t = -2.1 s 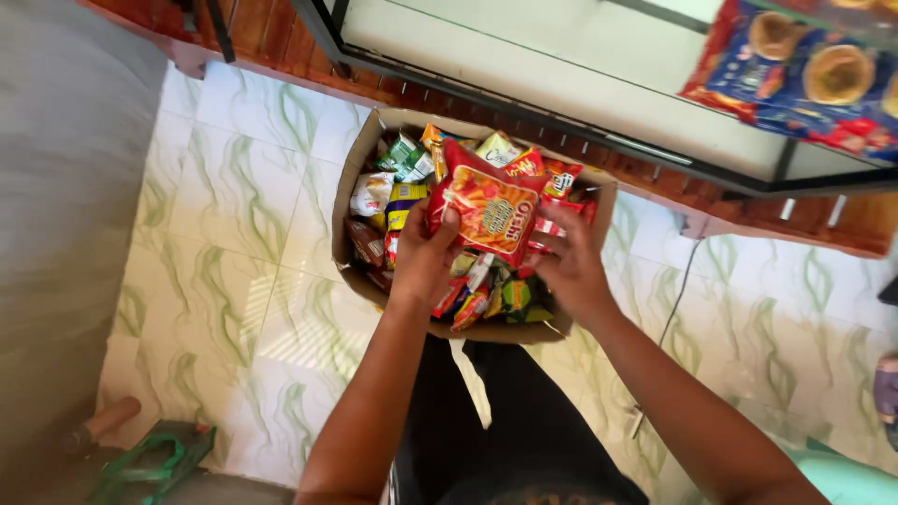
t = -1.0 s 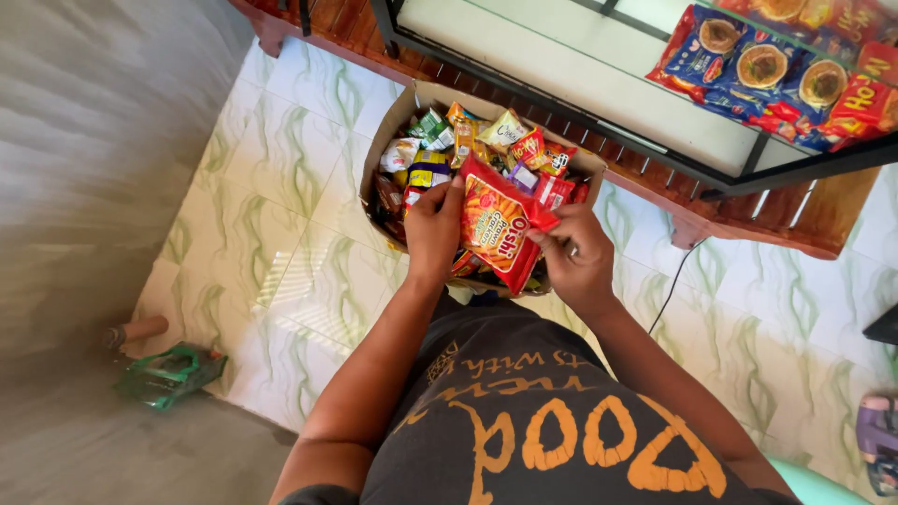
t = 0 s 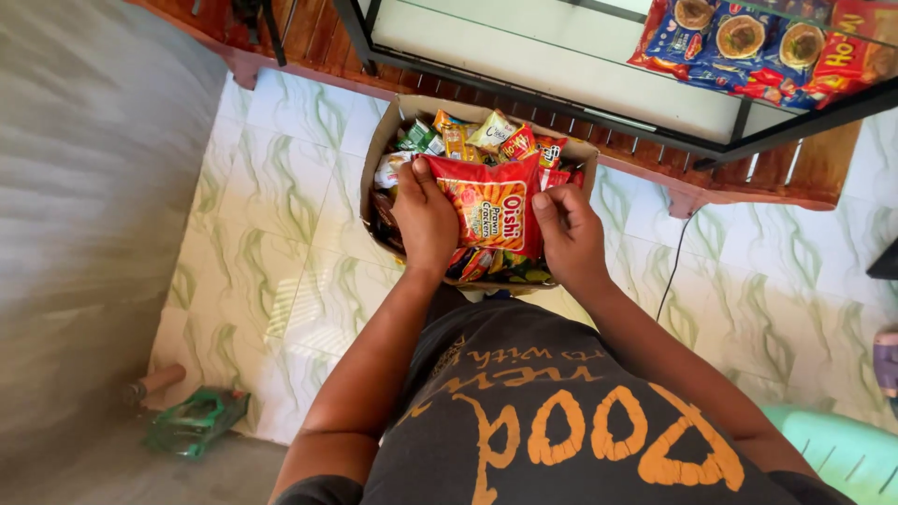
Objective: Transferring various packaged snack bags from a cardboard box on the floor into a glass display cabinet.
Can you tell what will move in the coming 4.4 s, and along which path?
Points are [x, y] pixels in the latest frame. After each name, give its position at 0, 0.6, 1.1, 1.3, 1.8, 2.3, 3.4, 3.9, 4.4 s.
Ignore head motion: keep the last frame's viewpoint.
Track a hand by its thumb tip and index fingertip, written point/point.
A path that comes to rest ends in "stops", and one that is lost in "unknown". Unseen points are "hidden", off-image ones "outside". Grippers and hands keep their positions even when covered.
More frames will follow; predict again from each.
red Oishi prawn crackers bag: [487, 205] [533, 181] [511, 195] [507, 193] [521, 203] [509, 146] [541, 146] [543, 163] [538, 138]
left hand: [421, 161]/[430, 172] [519, 204]/[487, 141] [508, 197]/[509, 173] [491, 168]/[494, 161] [494, 159]/[502, 168] [441, 150]/[482, 143] [480, 154]/[482, 144] [500, 141]/[494, 134] [494, 119]/[490, 118]
right hand: [537, 200]/[539, 208] [589, 170]/[577, 178] [557, 175]/[561, 161] [542, 184]/[542, 171] [561, 160]/[555, 164] [544, 207]/[543, 187] [573, 183]/[585, 159] [576, 193]/[585, 168] [574, 175]/[580, 150]

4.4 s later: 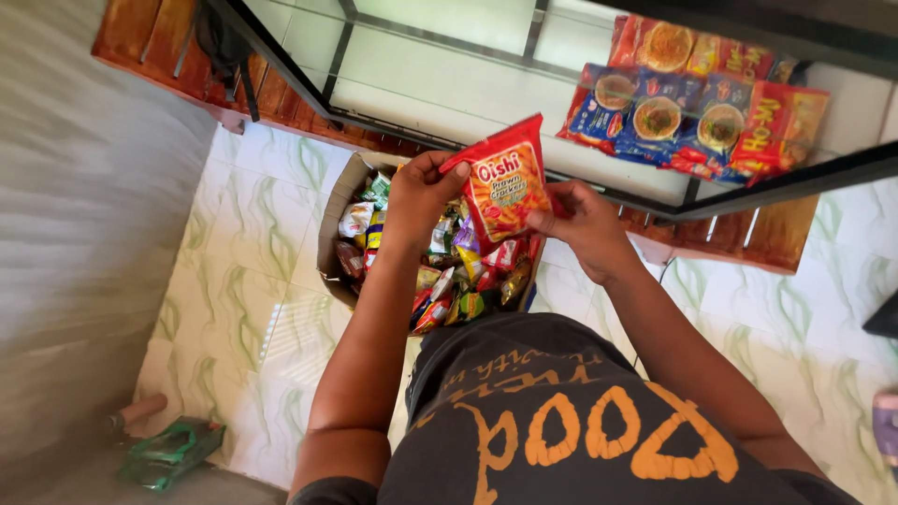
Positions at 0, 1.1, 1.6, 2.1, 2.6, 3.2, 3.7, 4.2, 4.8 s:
red Oishi prawn crackers bag: [504, 182] outside outside outside hidden hidden hidden hidden hidden
pale yellow Oishi Crackling bag: [470, 175] [470, 175] [470, 175] [470, 175] [447, 169] [425, 164] [410, 199] [463, 238] [476, 240]
left hand: [463, 166]/[461, 165] outside outside outside [429, 54]/[395, 32] [407, 201]/[401, 190] [420, 197]/[410, 178] [453, 213]/[447, 208] [469, 215]/[465, 207]
right hand: [538, 215]/[544, 192] outside outside outside [454, 48]/[473, 18] [434, 161]/[437, 144] [415, 176]/[414, 171] [471, 206]/[475, 205] [486, 209]/[488, 211]

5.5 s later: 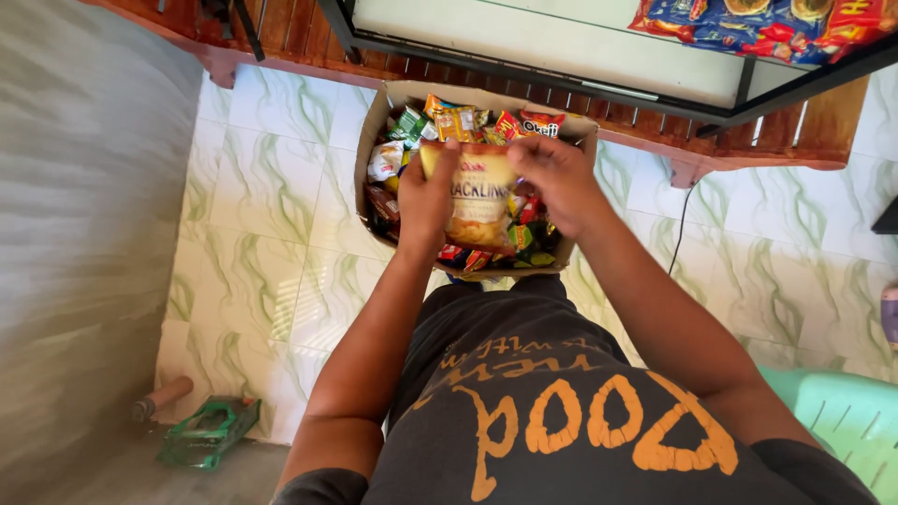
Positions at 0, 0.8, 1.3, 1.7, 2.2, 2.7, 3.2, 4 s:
pale yellow Oishi Crackling bag: [474, 196] [473, 161] [477, 157] [475, 158] [477, 155] [499, 146] [510, 82] outside
left hand: [455, 145]/[460, 155] [464, 178]/[429, 148] [478, 225]/[452, 145] [474, 228]/[453, 152] [471, 204]/[453, 155] [481, 177]/[474, 145] [486, 117]/[448, 72] outside
right hand: [515, 158]/[510, 157] [501, 208]/[499, 179] [514, 204]/[503, 178] [516, 210]/[501, 189] [525, 200]/[512, 177] [534, 178]/[531, 161] [537, 117]/[539, 94] outside

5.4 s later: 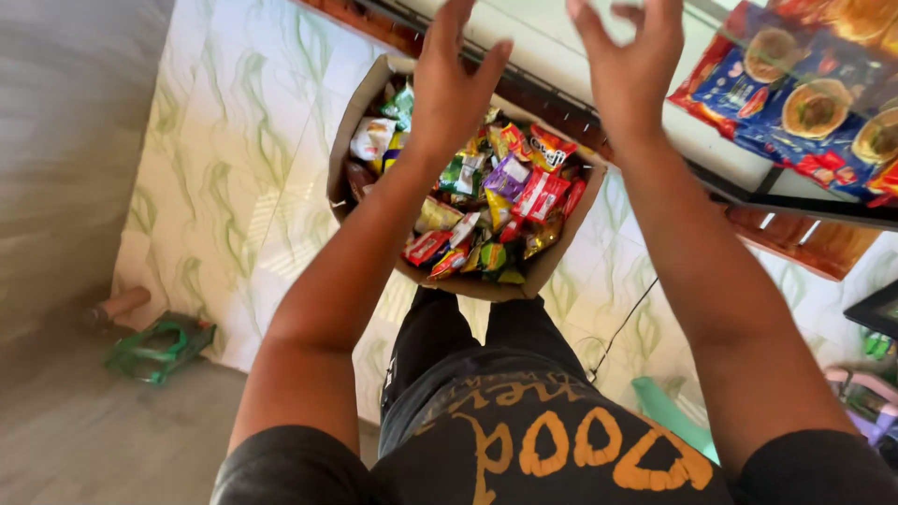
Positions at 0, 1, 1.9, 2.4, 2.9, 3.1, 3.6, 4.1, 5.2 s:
golden Oishi Crispy Patata bag: hidden [441, 121] [471, 252] [495, 294] [512, 290] [512, 309] [505, 310] [512, 309] [510, 265]
left hand: [501, 47]/[467, 9] [442, 150]/[422, 129] [456, 240]/[458, 209] [487, 259]/[476, 233] [504, 259]/[507, 236] [507, 270]/[514, 244] [495, 238]/[500, 223] [503, 260]/[515, 239] [501, 285]/[493, 245]

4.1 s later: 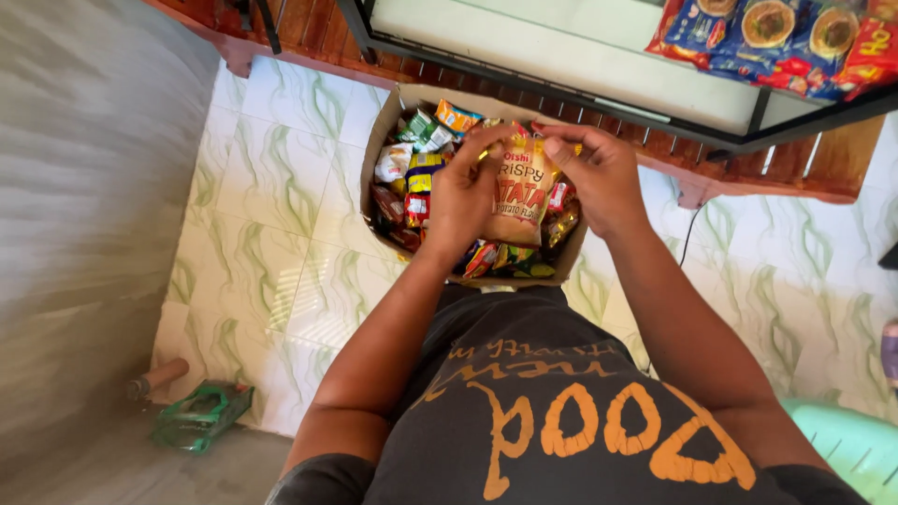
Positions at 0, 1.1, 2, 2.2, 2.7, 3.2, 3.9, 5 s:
golden Oishi Crispy Patata bag: [515, 187] [505, 155] [525, 155] [524, 138] [539, 42] outside outside hidden
left hand: [499, 148]/[506, 127] [504, 183]/[493, 159] [500, 156]/[500, 140] [499, 144]/[493, 125] [512, 50]/[496, 26] outside outside outside
right hand: [551, 141]/[548, 131] [539, 164]/[539, 137] [570, 121]/[570, 111] [568, 106]/[567, 96] [575, 46]/[593, 10] outside outside unknown

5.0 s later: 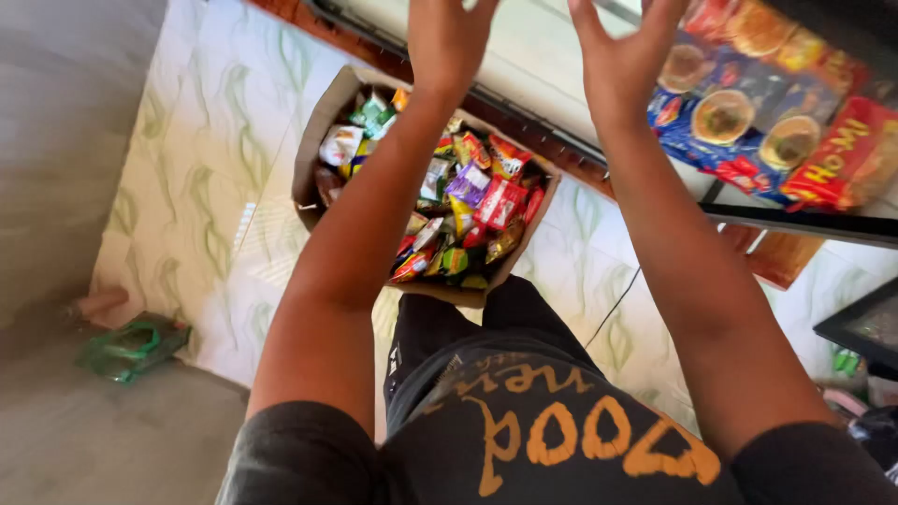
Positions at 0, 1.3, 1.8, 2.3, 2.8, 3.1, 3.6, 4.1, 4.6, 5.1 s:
red Ho-Mi noodle packet: [473, 149] [430, 183] [484, 248] [491, 247] [478, 204] [477, 205] [478, 219] [492, 243] [479, 230] [474, 239]
left hand: outside [415, 183]/[415, 163] [476, 250]/[474, 232] [485, 236]/[476, 236] [479, 261]/[471, 217] [475, 254]/[468, 217] [471, 246]/[472, 219] [478, 273]/[480, 235] [447, 214]/[446, 204] [461, 219]/[448, 218]

